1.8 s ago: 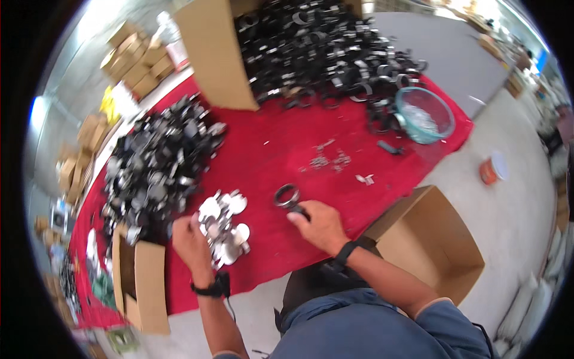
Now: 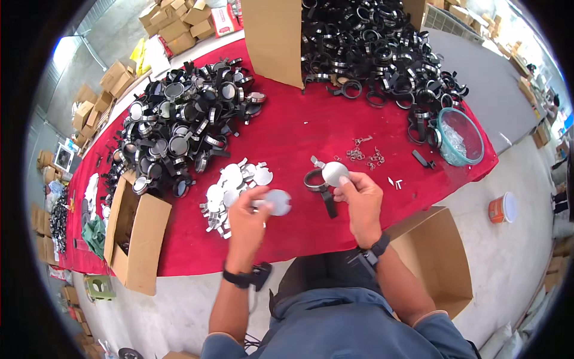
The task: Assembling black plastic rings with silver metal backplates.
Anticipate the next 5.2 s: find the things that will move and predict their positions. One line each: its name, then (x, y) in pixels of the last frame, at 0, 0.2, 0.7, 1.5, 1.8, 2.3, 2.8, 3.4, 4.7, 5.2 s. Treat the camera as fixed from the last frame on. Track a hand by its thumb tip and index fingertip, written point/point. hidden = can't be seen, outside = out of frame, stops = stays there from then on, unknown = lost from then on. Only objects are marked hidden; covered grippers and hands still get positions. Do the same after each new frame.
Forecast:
black plastic ring with handle: (318, 185) (318, 185) (315, 179) (308, 183) (308, 183) (315, 180) (315, 191) (317, 195) (313, 199) (329, 186)
silver metal backplate: (334, 172) (357, 172) (309, 191) (355, 195) (355, 197) (356, 196) (324, 186) (319, 185) (311, 190) (327, 188)
left hand: (271, 205)/(265, 189) (232, 192)/(226, 178) (298, 193)/(296, 177) (278, 177)/(271, 159) (294, 181)/(295, 164) (304, 185)/(303, 171) (312, 199)/(306, 181) (320, 202)/(306, 182) (301, 202)/(302, 186) (319, 201)/(313, 172)
right hand: (342, 178)/(339, 174) (365, 176)/(362, 173) (318, 199)/(319, 184) (359, 201)/(362, 193) (362, 206)/(364, 200) (363, 205)/(366, 198) (341, 187)/(342, 180) (334, 194)/(333, 188) (325, 180)/(327, 187) (344, 187)/(341, 177)

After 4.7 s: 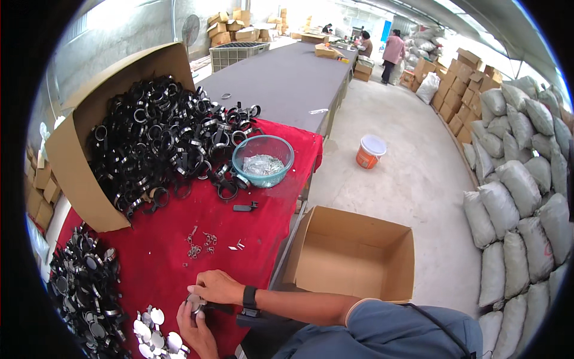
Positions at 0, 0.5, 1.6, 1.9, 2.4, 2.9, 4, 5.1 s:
black plastic ring with handle: (199, 306) (191, 294) (206, 302) (202, 302) (206, 293) (192, 287) (200, 289) (184, 295)
silver metal backplate: (194, 301) (193, 295) (197, 291) (195, 294) (201, 287) (189, 284) (192, 285) (179, 284)
left hand: (197, 314)/(186, 302) (198, 308)/(177, 291) (221, 313)/(197, 296) (220, 311)/(200, 297) (223, 300)/(202, 286) (218, 297)/(191, 285) (220, 302)/(193, 285) (193, 298)/(175, 283)
right hand: (192, 288)/(201, 288) (201, 286)/(195, 279) (201, 283)/(205, 280) (189, 260)/(186, 254) (203, 253)/(200, 252) (229, 265)/(228, 263) (242, 283)/(240, 282) (201, 274)/(199, 270)

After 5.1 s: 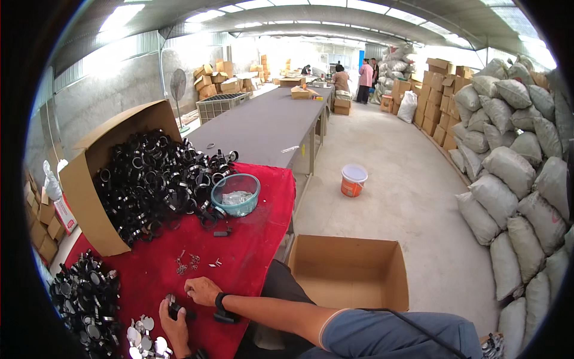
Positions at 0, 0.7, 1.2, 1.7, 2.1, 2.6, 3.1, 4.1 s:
left hand: (182, 313)/(167, 299) (179, 311)/(166, 298) (178, 311)/(169, 299) (182, 314)/(165, 302) (183, 312)/(171, 300) (190, 317)/(170, 298) stops

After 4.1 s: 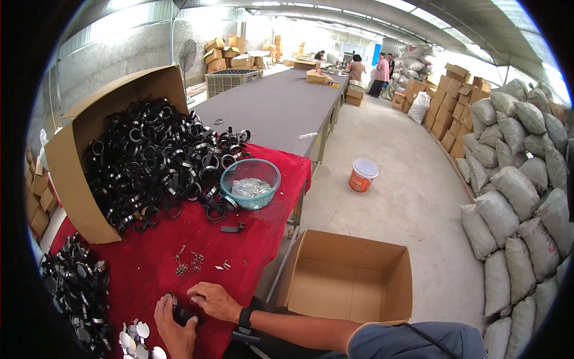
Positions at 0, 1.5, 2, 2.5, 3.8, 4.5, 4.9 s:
left hand: (192, 324)/(169, 299) (187, 313)/(173, 295) (179, 306)/(173, 293) (178, 306)/(174, 293) (174, 310)/(168, 295) (171, 315)/(166, 303) (179, 308)/(174, 294)
right hand: (194, 298)/(191, 293) (189, 300)/(183, 299) (184, 300)/(179, 299) (184, 299)/(179, 296) (227, 265)/(229, 264) (201, 286)/(199, 280) (186, 289)/(187, 291)

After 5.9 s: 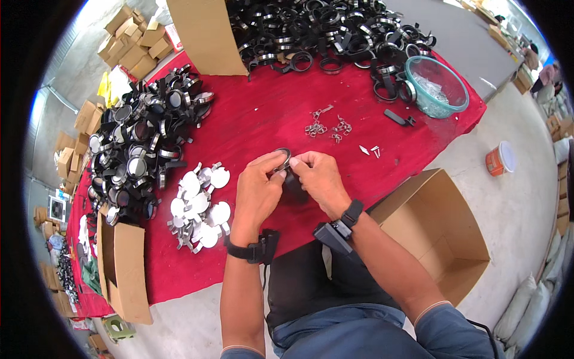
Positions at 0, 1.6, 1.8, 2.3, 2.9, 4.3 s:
black plastic ring with handle: (286, 168) (267, 162) (267, 163) (267, 163) (268, 162) (273, 165)
silver metal backplate: (282, 159) (267, 156) stops
left hand: (279, 172)/(283, 154) (261, 173)/(267, 154) (260, 174)/(267, 154) (262, 172)/(268, 154) (264, 170)/(269, 152) (267, 167)/(273, 149)
right hand: (293, 161)/(292, 165) (278, 176)/(276, 164) (277, 176)/(276, 162) (278, 177)/(277, 166) (277, 176)/(276, 162) (295, 174)/(296, 171)

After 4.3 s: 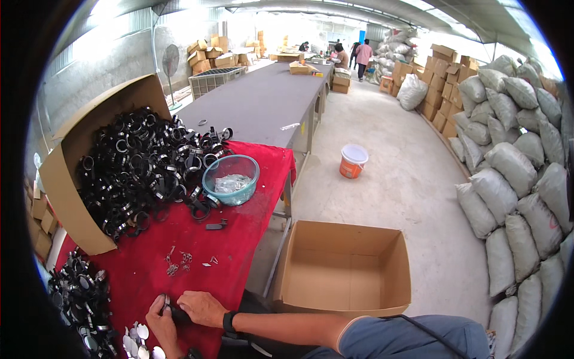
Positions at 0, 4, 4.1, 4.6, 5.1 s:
small black plastic lever: (215, 225) (215, 225) (215, 225) (215, 225) (223, 216)
right hand: (182, 306)/(183, 304) (165, 295)/(159, 294) (175, 296)/(169, 294) (200, 252)/(197, 249) (225, 220)/(226, 220)

